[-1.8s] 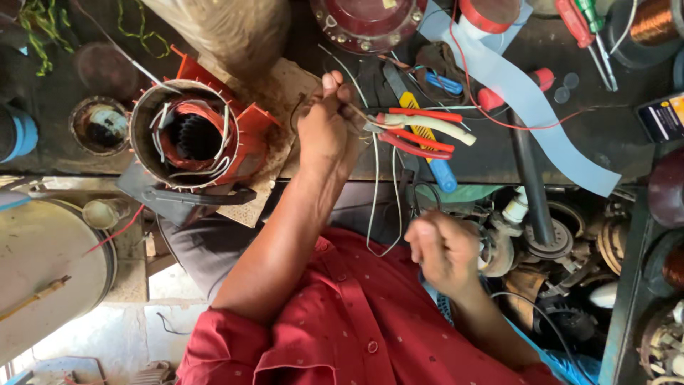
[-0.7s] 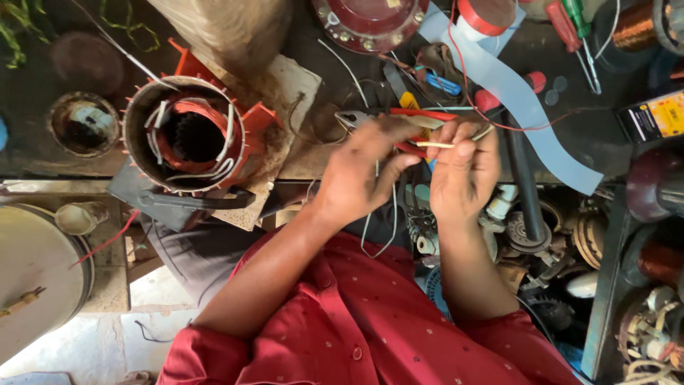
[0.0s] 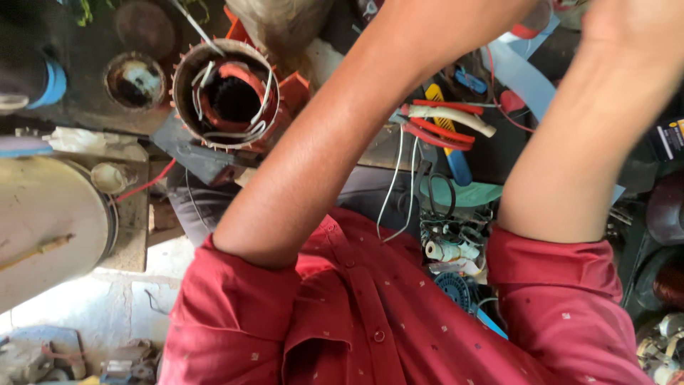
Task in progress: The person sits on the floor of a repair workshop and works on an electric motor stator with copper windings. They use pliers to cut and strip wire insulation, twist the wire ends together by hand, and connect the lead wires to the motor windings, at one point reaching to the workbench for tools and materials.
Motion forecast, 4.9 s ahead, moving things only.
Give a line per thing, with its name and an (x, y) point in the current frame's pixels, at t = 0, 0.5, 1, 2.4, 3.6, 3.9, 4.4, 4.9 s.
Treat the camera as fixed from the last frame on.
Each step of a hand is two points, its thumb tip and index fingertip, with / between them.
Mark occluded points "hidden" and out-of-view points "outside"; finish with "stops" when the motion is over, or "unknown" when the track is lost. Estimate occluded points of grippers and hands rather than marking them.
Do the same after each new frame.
short cream-sleeved wire piece: (470, 172) (485, 210) hidden (412, 199) (143, 234) (34, 258) outside (23, 100)
pliers with red and white handles: (419, 120) (419, 120) (419, 120) (419, 120) (417, 108) (434, 90) (339, 152) (270, 204)
right hand: outside (492, 215)/(490, 206) (401, 334)/(400, 316) (404, 209)/(400, 198) (416, 129)/(433, 119) (420, 92)/(434, 82) (373, 165)/(364, 178) (295, 244)/(310, 237)

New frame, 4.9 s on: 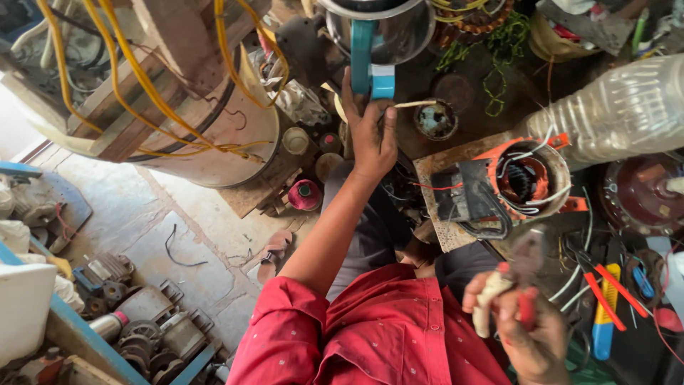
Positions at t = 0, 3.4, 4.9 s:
pliers with red and white handles: (511, 280) (293, 76) (652, 357)
left hand: (395, 92)/(399, 93) (267, 23)/(262, 24) outside
right hand: (508, 323)/(502, 323) (251, 46)/(273, 90) outside

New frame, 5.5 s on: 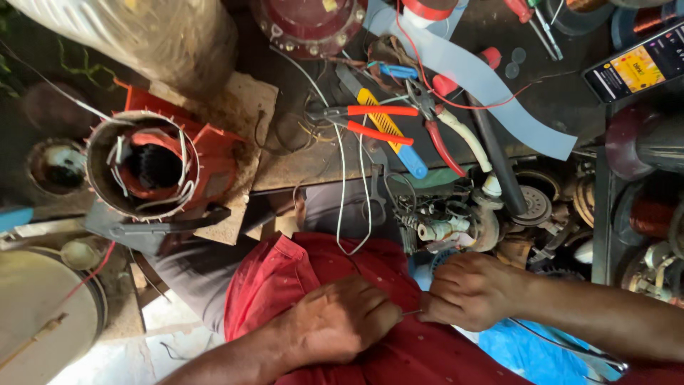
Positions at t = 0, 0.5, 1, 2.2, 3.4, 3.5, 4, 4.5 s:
short cream-sleeved wire piece: (413, 312) (393, 246) (390, 247) (364, 247) hidden hidden outside outside
pliers with red and white handles: (440, 122) (440, 122) (440, 122) (440, 122) (338, 162) (317, 169) hidden hidden
left hand: (376, 329)/(383, 317) (351, 272)/(354, 239) (361, 269)/(369, 246) (353, 256)/(353, 248) outside outside (2, 295)/outside outside
right hand: (426, 320)/(435, 301) (413, 247)/(413, 240) (397, 252)/(415, 226) (393, 232)/(430, 216) (321, 153)/(333, 153) (287, 169)/(298, 168) unknown

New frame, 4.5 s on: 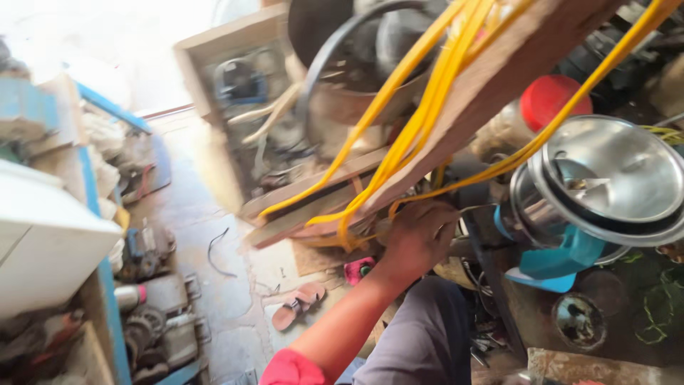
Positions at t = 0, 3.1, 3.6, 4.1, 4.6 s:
pliers with red and white handles: hidden (476, 251) (499, 280) (480, 252) (479, 268)
right hand: (474, 365)/(476, 380) (484, 221)/(446, 231) (510, 260)/(462, 243) (491, 224)/(447, 239) (479, 274)/(457, 267)

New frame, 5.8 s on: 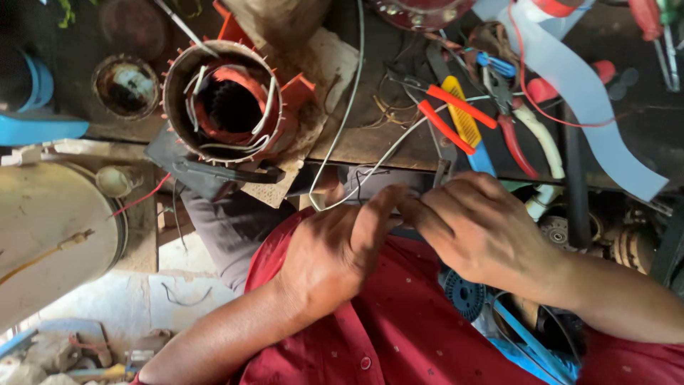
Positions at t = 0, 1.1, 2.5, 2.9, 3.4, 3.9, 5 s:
short cream-sleeved wire piece: hidden (448, 300) (413, 253) (413, 253) (420, 251) (420, 249) (391, 270)
left hand: (380, 232)/(392, 190) (422, 315)/(410, 310) (387, 263)/(394, 243) (387, 259)/(390, 247) (392, 260)/(397, 234) (393, 262)/(414, 247) (341, 243)/(341, 228)
right hand: (430, 228)/(416, 204) (474, 284)/(479, 270) (430, 256)/(440, 238) (436, 254)/(435, 246) (421, 261)/(441, 250) (408, 263)/(431, 256) (399, 309)/(420, 298)

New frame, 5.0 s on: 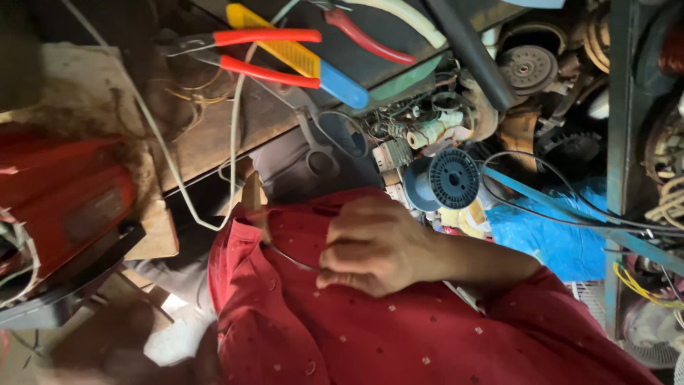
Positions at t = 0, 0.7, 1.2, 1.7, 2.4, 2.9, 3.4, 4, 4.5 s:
short cream-sleeved wire piece: (293, 259) (312, 322) (326, 370) (329, 383) outside (284, 294) (229, 176) (295, 200) (318, 208)
left hand: (187, 292)/(186, 272) (312, 377)/(289, 374) outside (294, 380)/(282, 369) outside outside/(242, 368) (214, 205)/(247, 198) (292, 208)/(310, 202) (308, 227)/(303, 221)
right hand: (318, 292)/(336, 268) (370, 370)/(383, 364) (384, 380)/(407, 366) (380, 377)/(402, 358) outside/(431, 378) (584, 249)/(573, 235) (411, 69)/(409, 81) (286, 194)/(285, 189) (319, 209)/(319, 189)

